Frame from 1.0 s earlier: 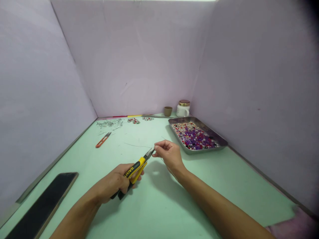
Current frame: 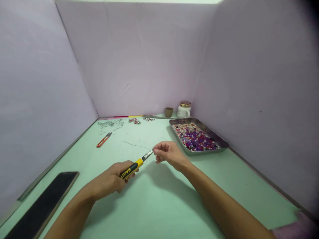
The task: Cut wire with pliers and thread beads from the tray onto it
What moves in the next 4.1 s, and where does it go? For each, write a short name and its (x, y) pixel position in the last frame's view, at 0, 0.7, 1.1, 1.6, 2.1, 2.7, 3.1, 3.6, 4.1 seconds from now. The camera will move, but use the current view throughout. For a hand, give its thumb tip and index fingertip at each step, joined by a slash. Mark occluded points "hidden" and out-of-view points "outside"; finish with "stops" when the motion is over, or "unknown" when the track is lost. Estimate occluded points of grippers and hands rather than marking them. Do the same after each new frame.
yellow and black pliers: (135, 167) (134, 167) (128, 161) (141, 171) (142, 170) stops
thin metal wire: (153, 151) (153, 152) (164, 140) (158, 145) (156, 146) stops
left hand: (119, 189)/(133, 178) (120, 186)/(133, 179) (120, 181)/(130, 170) (132, 192)/(139, 177) (134, 191)/(140, 175) (136, 192)/(143, 177) (136, 192)/(144, 177) (138, 193)/(148, 178) (138, 193)/(147, 180)
right hand: (153, 151)/(154, 152) (153, 150)/(155, 152) (164, 139)/(165, 141) (159, 144)/(159, 146) (158, 145)/(157, 147) (158, 146)/(158, 148) stops

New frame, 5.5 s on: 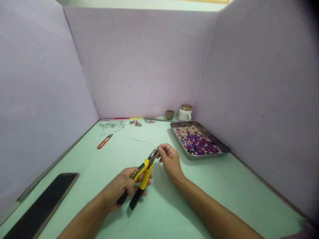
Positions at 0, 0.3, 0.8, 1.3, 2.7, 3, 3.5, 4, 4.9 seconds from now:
left hand: (132, 196)/(141, 181) (130, 196)/(142, 181) (130, 196)/(143, 181) (132, 198)/(147, 182) (125, 197)/(135, 182) (125, 197)/(138, 182) (123, 198)/(135, 181) (126, 197)/(144, 183) (126, 199)/(144, 183)

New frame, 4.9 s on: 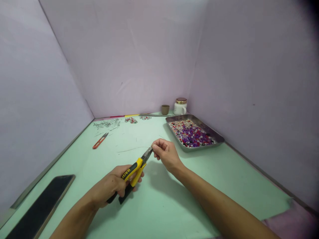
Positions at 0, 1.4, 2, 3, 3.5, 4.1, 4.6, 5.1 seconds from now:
yellow and black pliers: (135, 169) (131, 168) (101, 161) (101, 161) (101, 161) (101, 161) (101, 161) (107, 159)
thin metal wire: (152, 147) (158, 140) (141, 166) (137, 169) (136, 171) (138, 170) (140, 169) (150, 145)
left hand: (121, 196)/(139, 179) (123, 186)/(135, 174) (124, 159)/(126, 160) (137, 168)/(136, 173) (135, 167)/(132, 174) (138, 170)/(137, 177) (127, 166)/(130, 170) (112, 162)/(107, 160)
right hand: (152, 146)/(153, 149) (157, 140)/(158, 142) (141, 164)/(143, 166) (140, 168)/(141, 170) (138, 172)/(140, 174) (139, 173)/(136, 170) (145, 169)/(145, 170) (151, 146)/(152, 145)

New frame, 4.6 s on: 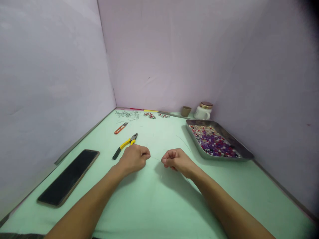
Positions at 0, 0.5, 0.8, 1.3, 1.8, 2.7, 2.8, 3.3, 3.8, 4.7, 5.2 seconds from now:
yellow and black pliers: (127, 145) (129, 144) (129, 145) (156, 150) (156, 146) (154, 146) (155, 146) (160, 151) (163, 160) (162, 160) (165, 162)
thin metal wire: (159, 161) (172, 142) (174, 139) (183, 136) (178, 138) (174, 140) (174, 140) (177, 139) (183, 136) (176, 140) (183, 137)
left hand: (147, 155)/(149, 159) (131, 149)/(127, 145) (126, 154)/(127, 149) (145, 163)/(159, 150) (144, 159)/(158, 145) (143, 152)/(155, 145) (144, 152)/(155, 145) (149, 163)/(163, 153) (152, 181)/(169, 162) (155, 179)/(167, 166) (158, 180)/(170, 167)
right hand: (164, 162)/(164, 163) (174, 142)/(174, 142) (175, 140)/(177, 140) (184, 135)/(184, 137) (180, 138)/(178, 140) (177, 140)/(176, 143) (177, 140)/(176, 143) (180, 138)/(179, 140) (185, 136)/(184, 137) (178, 140)/(177, 142) (185, 135)/(185, 139)

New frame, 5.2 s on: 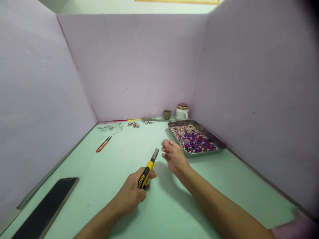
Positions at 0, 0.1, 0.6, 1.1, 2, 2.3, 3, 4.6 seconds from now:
yellow and black pliers: (147, 173) (143, 173) (120, 165) (116, 167) stops
thin metal wire: (162, 143) (167, 139) (152, 165) (144, 172) (142, 172) (141, 172) (134, 166) (137, 171)
left hand: (142, 195)/(154, 177) (139, 192)/(150, 176) (124, 168)/(124, 168) (140, 172)/(142, 167) (140, 172)/(140, 175) (139, 171)/(139, 174) (134, 164)/(132, 167) (136, 171)/(136, 174)
right hand: (163, 141)/(164, 144) (166, 138)/(168, 140) (152, 163)/(155, 165) (146, 173)/(147, 174) (145, 171)/(145, 172) (145, 174)/(144, 174) (147, 177)/(148, 177) (139, 179)/(141, 185)

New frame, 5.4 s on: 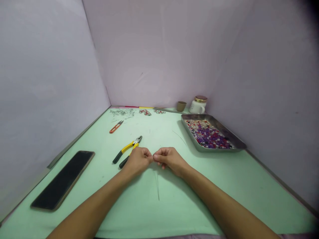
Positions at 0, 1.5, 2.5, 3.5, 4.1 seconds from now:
thin metal wire: (153, 159) (153, 153) (147, 151) (153, 153) (152, 154)
left hand: (153, 158)/(151, 162) (152, 155)/(153, 159) (148, 151)/(146, 152) (154, 152)/(149, 155) (153, 152)/(149, 155)
right hand: (153, 157)/(155, 159) (155, 154)/(155, 154) (187, 138)/(187, 139) (205, 136)/(205, 136) (205, 147)/(205, 150)

